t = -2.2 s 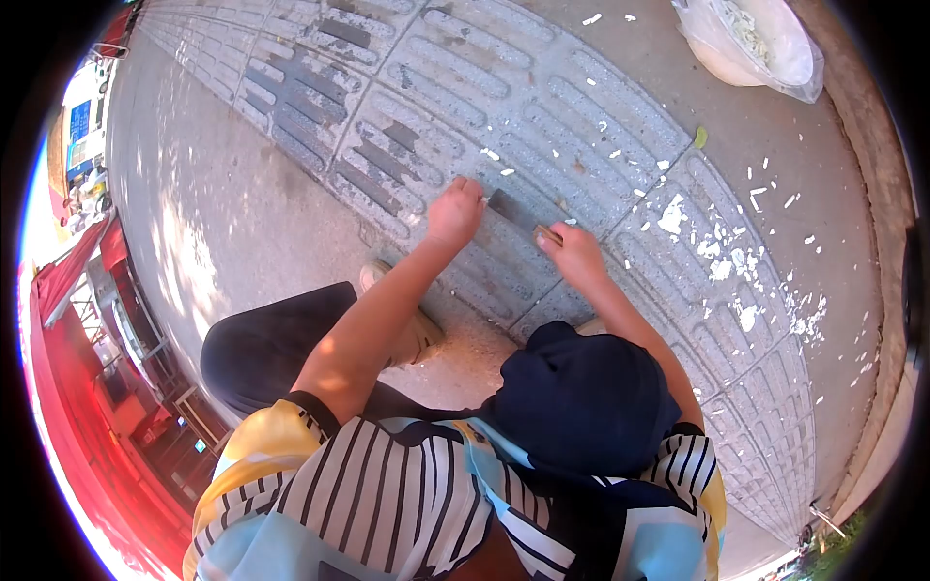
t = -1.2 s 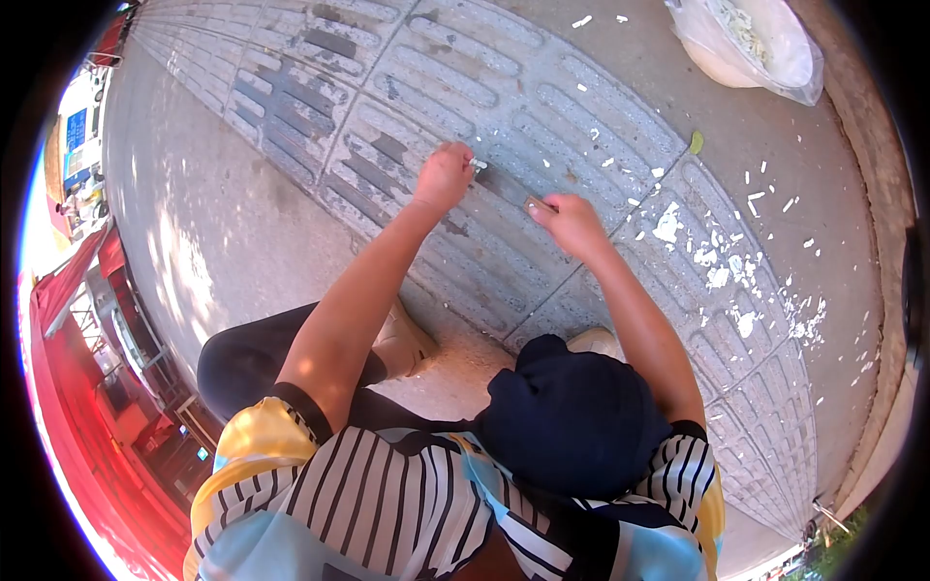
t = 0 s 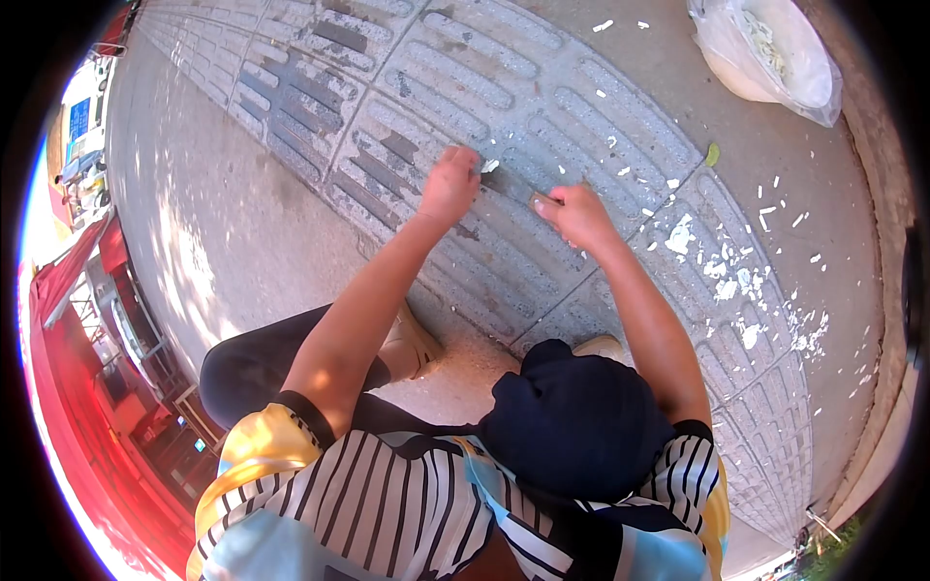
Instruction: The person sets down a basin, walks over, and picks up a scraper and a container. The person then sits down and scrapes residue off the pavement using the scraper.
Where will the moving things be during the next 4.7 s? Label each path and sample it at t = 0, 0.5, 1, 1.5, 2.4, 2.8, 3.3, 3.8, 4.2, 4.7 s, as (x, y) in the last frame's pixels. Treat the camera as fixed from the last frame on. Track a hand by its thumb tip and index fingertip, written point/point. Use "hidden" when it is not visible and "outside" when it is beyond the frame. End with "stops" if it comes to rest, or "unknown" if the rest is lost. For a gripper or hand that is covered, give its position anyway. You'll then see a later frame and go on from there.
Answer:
metal scraper with wooden handle: (525, 193) (531, 191) (812, 112) (652, 169) (504, 220) (511, 221) (535, 191) (538, 183) (537, 181) (737, 123)
left hand: (474, 177)/(475, 159) (470, 173)/(476, 157) (484, 164)/(484, 150) (436, 189)/(433, 184) (448, 209)/(445, 205) (459, 203)/(456, 192) (483, 164)/(481, 152) (480, 161)/(486, 142) (483, 161)/(491, 143) (494, 142)/(497, 124)
right hand: (539, 209)/(548, 211) (544, 210)/(551, 206) (804, 155)/(815, 141) (660, 214)/(663, 190) (521, 241)/(523, 230) (527, 238)/(523, 229) (549, 212)/(546, 205) (551, 203)/(548, 197) (553, 202)/(549, 194) (730, 170)/(735, 148)

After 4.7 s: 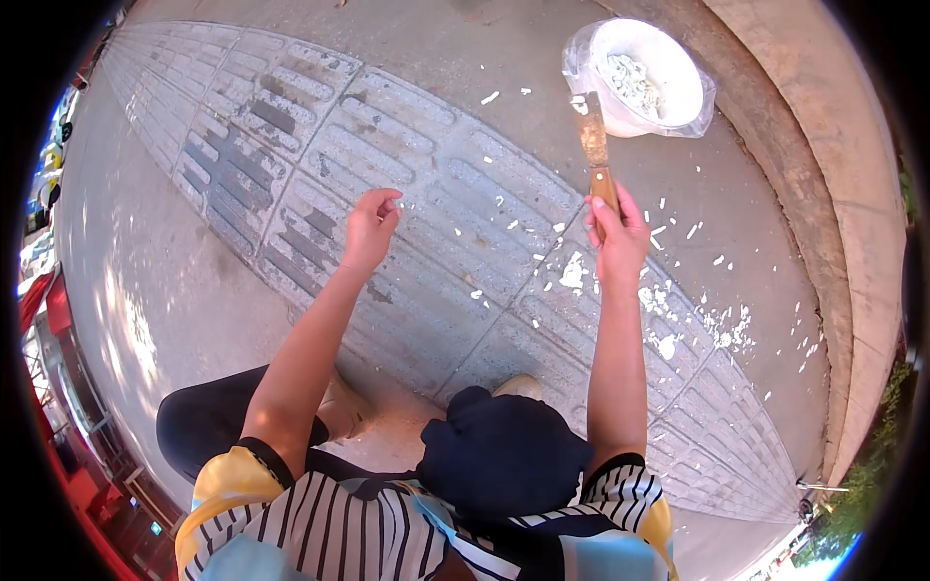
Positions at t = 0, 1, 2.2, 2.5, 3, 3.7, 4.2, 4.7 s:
metal scraper with wooden handle: (597, 160) (508, 276) (456, 226) (453, 228) (523, 199) (565, 297) (522, 334) (508, 325)
left hand: (396, 212)/(398, 197) (402, 205)/(398, 202) (408, 207)/(409, 203) (410, 210)/(410, 204) (408, 202)/(401, 182) (454, 268)/(453, 260) (460, 307)/(468, 291) (465, 313)/(473, 298)
right hand: (594, 201)/(600, 181) (521, 297)/(519, 284) (477, 241)/(473, 240) (472, 241)/(468, 238) (542, 226)/(535, 211) (577, 321)/(575, 308) (533, 356)/(529, 346) (523, 345)/(518, 336)

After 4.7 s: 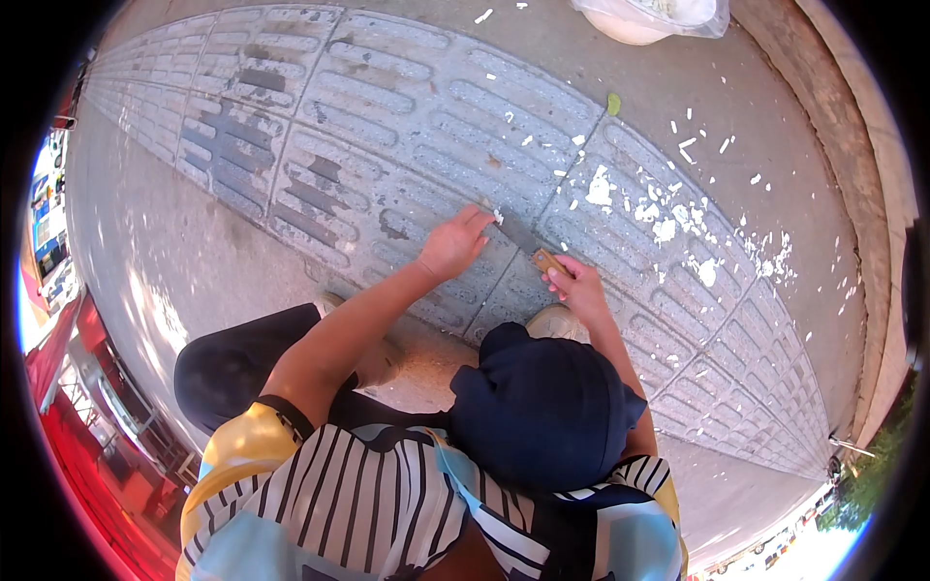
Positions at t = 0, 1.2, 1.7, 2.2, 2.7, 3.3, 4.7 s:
metal scraper with wooden handle: (533, 250) (590, 283) (628, 263) (622, 239) (628, 223) (702, 15) (611, 246)
left hand: (484, 240)/(491, 222) (534, 264)/(556, 245) (570, 209)/(592, 179) (586, 203)/(609, 169) (563, 181)/(578, 139) (494, 165)/(500, 129) (540, 209)/(564, 186)
right hand: (551, 271)/(545, 261) (602, 305)/(597, 292) (635, 286)/(630, 276) (634, 261)/(627, 252) (640, 245)/(630, 234) (710, 55)/(719, 36) (622, 268)/(612, 260)

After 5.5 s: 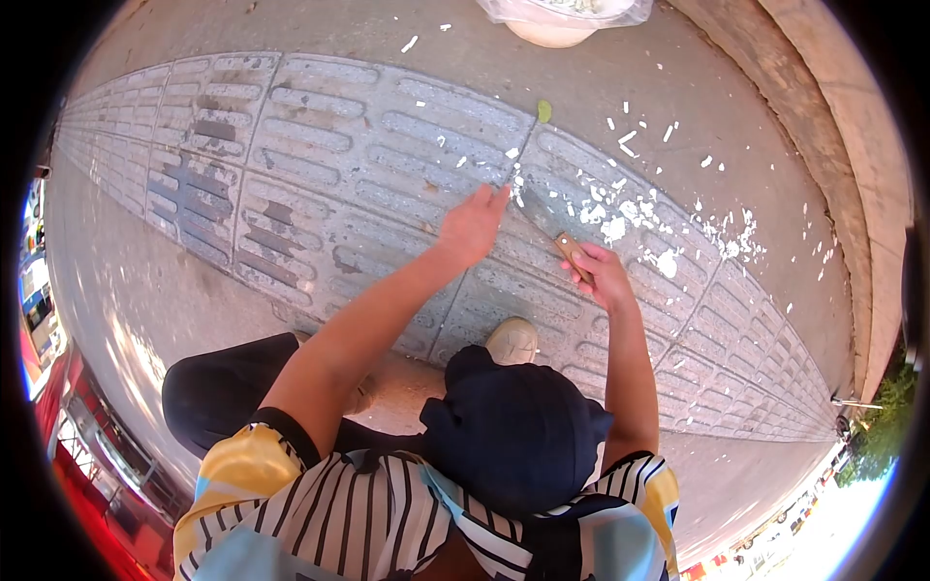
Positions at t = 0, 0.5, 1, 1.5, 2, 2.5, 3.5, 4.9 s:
metal scraper with wooden handle: (557, 235) (551, 231) (552, 234) (544, 233) (550, 234) (551, 210) (558, 204) (595, 197)
left hand: (487, 218)/(505, 190) (496, 223)/(505, 189) (496, 221)/(504, 188) (489, 223)/(497, 189) (497, 216)/(505, 179) (489, 175)/(504, 142) (497, 189)/(511, 157) (415, 197)/(408, 195)
right hand: (575, 253)/(565, 249) (570, 249)/(561, 247) (568, 254)/(560, 250) (559, 251)/(551, 246) (564, 254)/(555, 249) (568, 231)/(560, 228) (573, 222)/(565, 218) (602, 231)/(604, 214)

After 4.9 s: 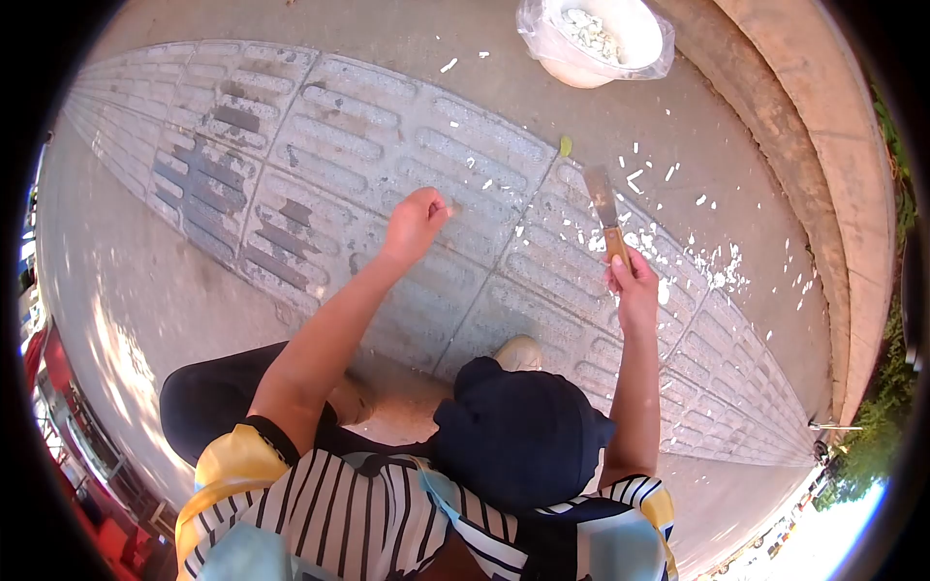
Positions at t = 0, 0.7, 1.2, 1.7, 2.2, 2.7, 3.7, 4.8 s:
metal scraper with wooden handle: (610, 227) (554, 267) (551, 267) (547, 264) (529, 222) (539, 214) (548, 279) (536, 226)
left hand: (448, 212)/(441, 210) (499, 254)/(511, 227) (502, 254)/(514, 225) (503, 250)/(517, 219) (482, 210)/(487, 179) (499, 199)/(506, 165) (474, 236)/(483, 222) (481, 211)/(487, 183)
right hand: (616, 257)/(617, 242) (567, 289)/(561, 283) (566, 287)/(560, 278) (564, 283)/(556, 276) (546, 244)/(540, 237) (556, 235)/(548, 225) (564, 299)/(559, 289) (550, 250)/(544, 242)

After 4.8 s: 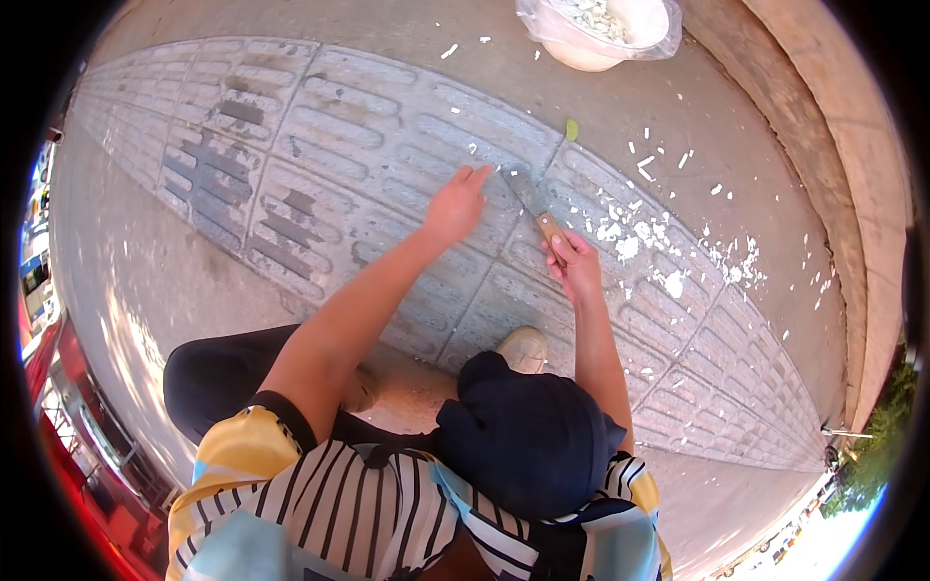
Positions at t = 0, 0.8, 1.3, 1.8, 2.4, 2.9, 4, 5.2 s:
metal scraper with wooden handle: (541, 214) (520, 188) (515, 182) (637, 47) (553, 116) (611, 103) (521, 35) (528, 96)
left hand: (483, 198)/(488, 169) (467, 179)/(468, 146) (467, 176)/(471, 145) (407, 147)/(404, 137) (248, 301)/(261, 309) (224, 152)/(234, 141) (444, 68)/(450, 55) (440, 48)/(454, 28)
right hand: (554, 239)/(549, 231) (537, 211)/(531, 205) (534, 202)/(527, 196) (650, 87)/(658, 74) (574, 139)/(568, 127) (634, 124)/(623, 124) (520, 60)/(522, 36) (553, 112)/(552, 118)

